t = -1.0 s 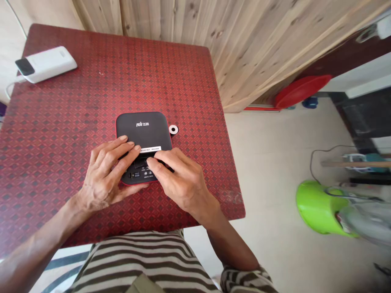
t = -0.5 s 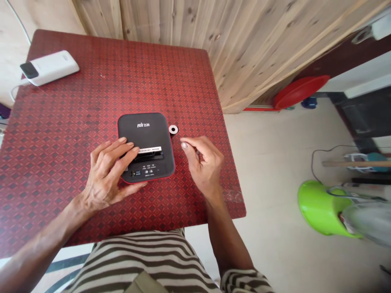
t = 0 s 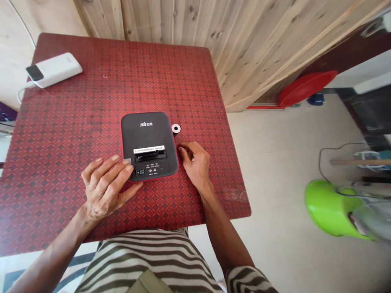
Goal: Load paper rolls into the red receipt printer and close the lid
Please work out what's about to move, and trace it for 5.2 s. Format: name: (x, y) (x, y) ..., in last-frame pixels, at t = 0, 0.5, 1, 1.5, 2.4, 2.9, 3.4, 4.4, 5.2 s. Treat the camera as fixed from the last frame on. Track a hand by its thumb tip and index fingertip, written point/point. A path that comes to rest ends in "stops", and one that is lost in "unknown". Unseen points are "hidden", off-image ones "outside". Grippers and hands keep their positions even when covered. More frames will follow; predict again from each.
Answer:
red receipt printer with black hinged lid: (148, 142) (149, 139) (146, 128) (146, 128) (146, 128) (146, 128) (146, 128) (146, 128) (148, 140)
black paper roll with white ends: hidden hidden (146, 143) (142, 140) (183, 162) stops
black paper roll with white ends: (176, 129) (176, 129) (176, 129) (176, 129) (176, 129) (183, 135) (144, 142) (145, 145) hidden
left hand: (137, 179)/(132, 170) (138, 179)/(131, 163) (139, 180)/(134, 168) (139, 177)/(131, 159) (139, 174)/(135, 160) (141, 178)/(130, 157) (140, 179)/(130, 158) (137, 188)/(121, 143) (148, 182)/(144, 151)
right hand: (181, 148)/(177, 148) (182, 148)/(177, 149) (163, 143)/(157, 140) (145, 137)/(139, 140) (191, 149)/(189, 140) (176, 145)/(166, 131) (146, 134)/(143, 141) (151, 151)/(146, 151) (150, 163)/(144, 162)

